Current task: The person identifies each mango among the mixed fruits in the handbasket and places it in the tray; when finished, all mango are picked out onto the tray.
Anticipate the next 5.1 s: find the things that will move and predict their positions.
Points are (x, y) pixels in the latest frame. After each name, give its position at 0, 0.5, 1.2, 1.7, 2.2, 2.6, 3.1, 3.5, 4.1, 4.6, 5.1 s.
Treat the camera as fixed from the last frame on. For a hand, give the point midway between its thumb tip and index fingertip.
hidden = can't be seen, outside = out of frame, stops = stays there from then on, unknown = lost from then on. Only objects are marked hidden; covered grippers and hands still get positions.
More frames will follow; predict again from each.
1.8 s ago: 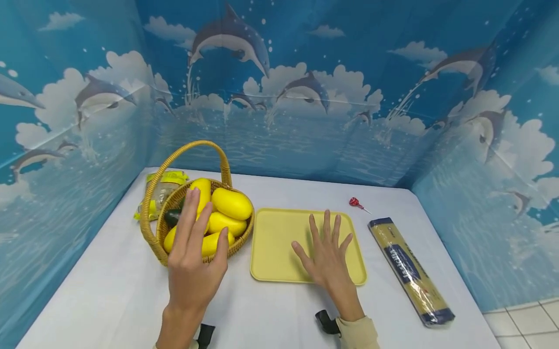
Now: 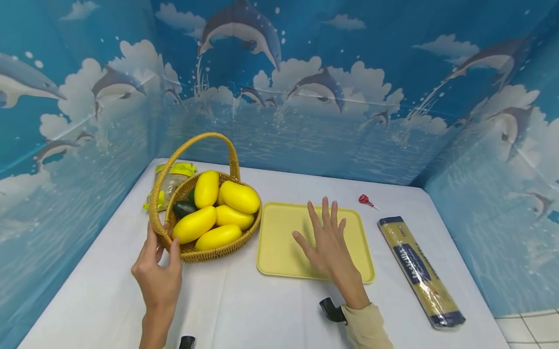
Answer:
yellow mango: (240, 197) (240, 197) (240, 197) (238, 200) (238, 199) (240, 200) (252, 204) (271, 207) (285, 210) (288, 216) (287, 217)
left hand: (173, 228) (178, 237) (181, 246) stops
right hand: (310, 218) (283, 201) (237, 196) (233, 194) (232, 195) (234, 193) (249, 200) (268, 204) (285, 208) (289, 213) (290, 214)

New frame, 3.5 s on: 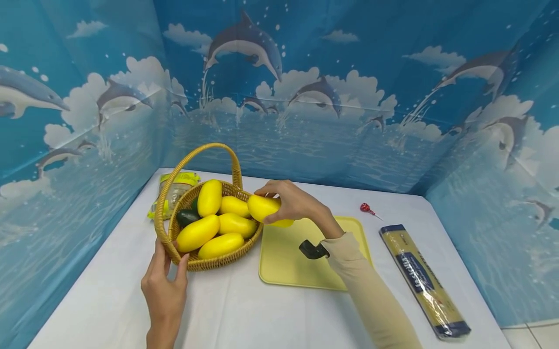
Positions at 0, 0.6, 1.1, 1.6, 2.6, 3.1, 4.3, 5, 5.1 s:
yellow mango: (270, 210) (284, 213) (287, 220) (287, 221) (286, 222) (289, 226) stops
right hand: (267, 208) (284, 212) (289, 218) (290, 219) (290, 213) (285, 204) (237, 205) (208, 221) (205, 223)

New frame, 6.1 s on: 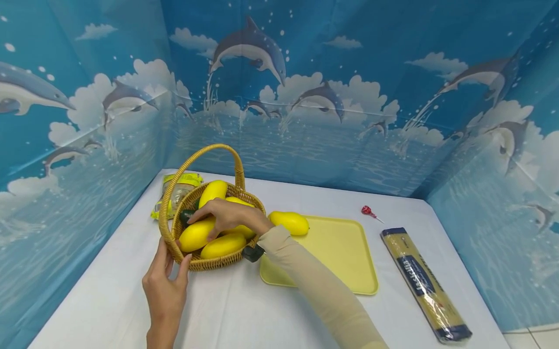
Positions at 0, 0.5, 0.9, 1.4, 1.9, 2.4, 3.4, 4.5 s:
yellow mango: (200, 234) (200, 234) (201, 234) (208, 229) (225, 225) (244, 226) (277, 232) (291, 247)
right hand: (206, 232) (206, 231) (207, 231) (215, 226) (232, 221) (253, 223) (284, 230) (297, 244)

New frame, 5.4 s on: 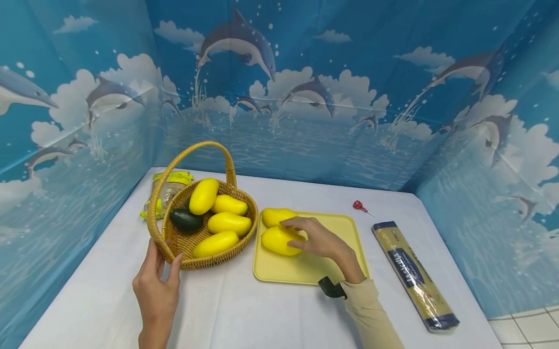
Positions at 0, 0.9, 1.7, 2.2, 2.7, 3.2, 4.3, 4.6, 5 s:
yellow mango: (204, 196) (204, 196) (202, 199) (200, 197) (200, 198) (200, 198) (227, 210) (257, 226) (284, 244)
right hand: (292, 235) (264, 210) (206, 201) (208, 195) (206, 196) (206, 197) (234, 210) (262, 226) (291, 244)

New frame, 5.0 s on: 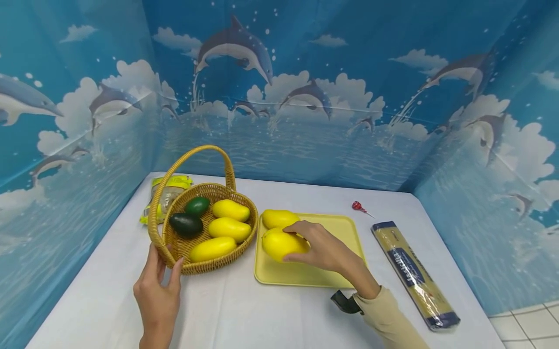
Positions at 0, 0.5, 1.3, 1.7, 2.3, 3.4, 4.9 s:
yellow mango: (284, 245) (290, 265) (282, 267) stops
right hand: (291, 245) (295, 264) (290, 266) (289, 265) (283, 251) (229, 203) (234, 211)

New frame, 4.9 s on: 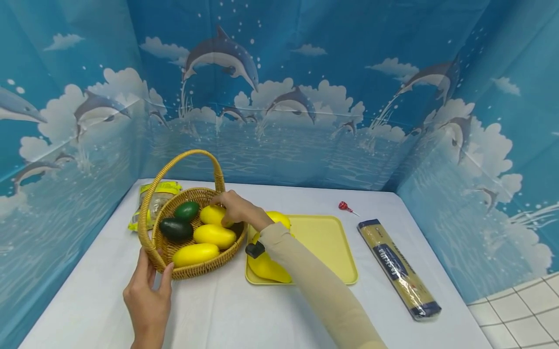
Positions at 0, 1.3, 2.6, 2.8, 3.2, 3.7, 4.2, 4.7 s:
yellow mango: (218, 216) (236, 200) (321, 223) (321, 227) (319, 225) (316, 222) stops
right hand: (224, 213) (246, 196) (332, 219) (333, 222) (331, 220) (327, 217) (327, 216) (326, 200)

